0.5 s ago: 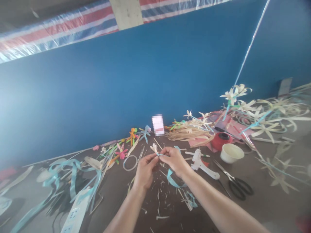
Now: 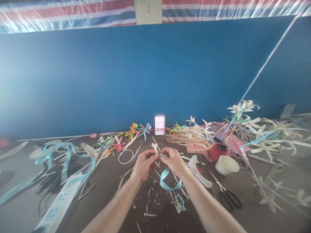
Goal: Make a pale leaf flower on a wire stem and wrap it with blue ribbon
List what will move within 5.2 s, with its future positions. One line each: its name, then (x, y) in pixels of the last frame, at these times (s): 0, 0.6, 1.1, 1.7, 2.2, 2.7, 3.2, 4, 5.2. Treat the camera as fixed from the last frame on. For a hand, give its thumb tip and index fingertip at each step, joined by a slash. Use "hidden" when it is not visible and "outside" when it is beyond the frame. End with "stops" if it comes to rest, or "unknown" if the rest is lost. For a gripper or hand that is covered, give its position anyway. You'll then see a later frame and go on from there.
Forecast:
pale leaf flower on wire stem: (155, 148) (155, 153) (162, 171) (154, 154) (147, 146) (150, 152) (161, 162) (159, 157) (158, 154)
light blue ribbon strip: (166, 183) (163, 180) (167, 188) (171, 190) (168, 168) (172, 166) (180, 199) (175, 199) (178, 197)
left hand: (158, 155)/(157, 153) (158, 161)/(157, 159) (159, 176)/(164, 176) (157, 164)/(157, 163) (145, 155)/(146, 155) (149, 162)/(149, 160) (158, 171)/(158, 169) (158, 168)/(157, 164) (159, 162)/(158, 161)
right hand: (159, 156)/(159, 157) (160, 163)/(159, 163) (166, 182)/(165, 179) (161, 165)/(160, 165) (174, 154)/(174, 158) (175, 161)/(171, 160) (160, 169)/(157, 171) (159, 167)/(161, 167) (160, 164)/(160, 165)

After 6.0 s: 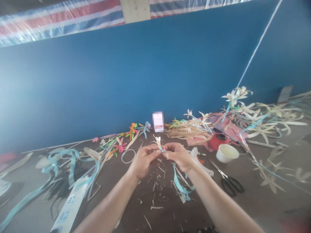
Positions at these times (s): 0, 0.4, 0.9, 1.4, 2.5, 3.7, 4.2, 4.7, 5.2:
pale leaf flower on wire stem: (158, 142) (156, 142) (154, 140) (155, 142) (154, 144) (154, 145) (153, 144) (153, 146) (151, 148)
light blue ribbon strip: (180, 186) (181, 186) (179, 177) (178, 178) (177, 178) stops
left hand: (162, 151)/(163, 148) (161, 150)/(160, 149) (159, 146)/(158, 147) (160, 149)/(160, 150) (159, 150)/(157, 151) (158, 154)/(157, 153) (157, 152)/(155, 152) (158, 154)/(156, 153) (157, 154)/(154, 155)

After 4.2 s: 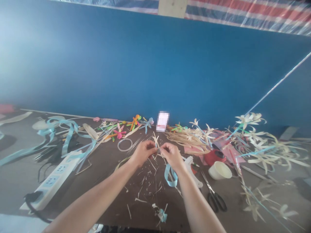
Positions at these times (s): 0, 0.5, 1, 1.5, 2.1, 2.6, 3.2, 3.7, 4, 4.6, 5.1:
pale leaf flower on wire stem: (155, 140) (155, 142) (152, 143) (153, 142) (153, 141) (151, 140) (150, 146) (149, 148) (148, 149) (147, 151) (151, 152)
light blue ribbon strip: (169, 177) (168, 177) (168, 178) (166, 177) (167, 176) (160, 151) (178, 172) (178, 171) (176, 169) (175, 165) (162, 157)
left hand: (158, 148)/(156, 148) (159, 150)/(156, 149) (158, 150)/(153, 150) (157, 150)/(154, 150) (156, 149)/(153, 148) (155, 148)/(151, 147) (156, 153)/(152, 153) (155, 156)/(152, 155) (154, 155)/(151, 155) (153, 158)/(149, 159) (156, 161)/(156, 160)
right hand: (161, 149)/(160, 151) (161, 154)/(161, 154) (159, 154)/(158, 153) (160, 150)/(158, 152) (162, 151)/(160, 151) (163, 155)/(160, 157) (158, 154)/(157, 158) (159, 155)/(159, 161) (159, 157)/(158, 162) (157, 163)/(156, 164) (157, 162)/(160, 162)

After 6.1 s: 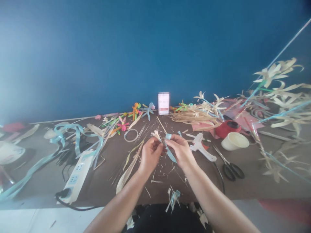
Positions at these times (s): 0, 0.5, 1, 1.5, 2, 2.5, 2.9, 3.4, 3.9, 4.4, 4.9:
pale leaf flower on wire stem: (156, 135) (155, 137) (155, 137) (154, 138) (152, 138) (149, 149) (141, 148) (136, 151) (137, 149) (144, 138) (143, 140)
light blue ribbon strip: (170, 153) (170, 154) (170, 155) (169, 154) (169, 142) (166, 149) (165, 153) (161, 155) (160, 155) (162, 164) (159, 161)
small pale leaf blossom: hidden hidden hidden hidden (156, 135) (156, 135) (156, 135) (154, 135) (154, 133) (148, 138) (147, 140)
left hand: (165, 144)/(163, 145) (164, 144)/(162, 144) (162, 145)/(161, 144) (162, 146)/(160, 146) (160, 144)/(159, 145) (158, 155)/(159, 155) (149, 153)/(148, 155) (143, 156)/(142, 159) (144, 155)/(144, 157) (152, 144)/(151, 146) (152, 145)/(152, 147)
right hand: (166, 140)/(168, 143) (166, 140)/(169, 142) (165, 140)/(166, 142) (164, 141)/(166, 143) (165, 145)/(165, 148) (164, 155)/(164, 156) (169, 145)/(169, 150) (154, 141)/(157, 143) (156, 137)/(157, 140) (155, 145)/(157, 148) (156, 148)/(156, 149)

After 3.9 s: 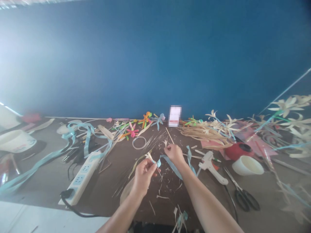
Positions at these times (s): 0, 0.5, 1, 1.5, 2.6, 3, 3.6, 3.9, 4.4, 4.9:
pale leaf flower on wire stem: (150, 157) (158, 147) (158, 149) (158, 150) (163, 149) (164, 147) (163, 145) stops
light blue ribbon strip: (173, 167) (176, 177) (173, 173) (169, 162) (181, 175) (181, 174) (182, 175) (184, 176) (186, 178) (180, 163)
small pale leaf blossom: (166, 144) (168, 147) (166, 149) (164, 150) (175, 151) (176, 149) (175, 147) (175, 147) (174, 146) (173, 145)
left hand: (157, 164)/(156, 167) (167, 154)/(165, 156) (167, 155)/(166, 157) (166, 156)/(164, 157) (170, 159)/(167, 157) (170, 158)/(167, 156) (169, 155)/(165, 155) (170, 154)/(166, 154) (169, 152)/(166, 152) (167, 151)/(166, 151)
right hand: (167, 148)/(167, 151) (170, 155)/(171, 159) (170, 159)/(170, 160) (170, 160)/(168, 162) (171, 155)/(173, 156) (172, 153)/(174, 154) (176, 154)/(172, 151) (173, 154)/(172, 156) (176, 155)/(177, 157) (181, 165)/(177, 163)

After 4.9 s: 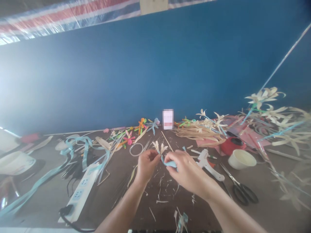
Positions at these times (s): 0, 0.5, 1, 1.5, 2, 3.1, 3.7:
pale leaf flower on wire stem: (156, 147) (161, 149) (163, 151) (162, 151) (162, 150) (161, 146) (165, 148)
light blue ribbon strip: (171, 164) (179, 167) (179, 168) (180, 174) (176, 176) (173, 183) (174, 180)
small pale leaf blossom: (163, 148) (166, 151) (171, 156) (171, 157) (171, 153) (168, 148) (170, 149)
left hand: (160, 155)/(159, 155) (164, 160)/(164, 161) (167, 163)/(166, 163) (166, 163)/(165, 156) (167, 160)/(168, 156) (165, 154)/(167, 152) (169, 157)/(171, 152)
right hand: (172, 167)/(168, 165) (169, 147)/(166, 150) (168, 144)/(172, 146) (165, 150)/(172, 155) (168, 154)/(170, 157) (169, 153)/(169, 153) (171, 152)/(167, 152)

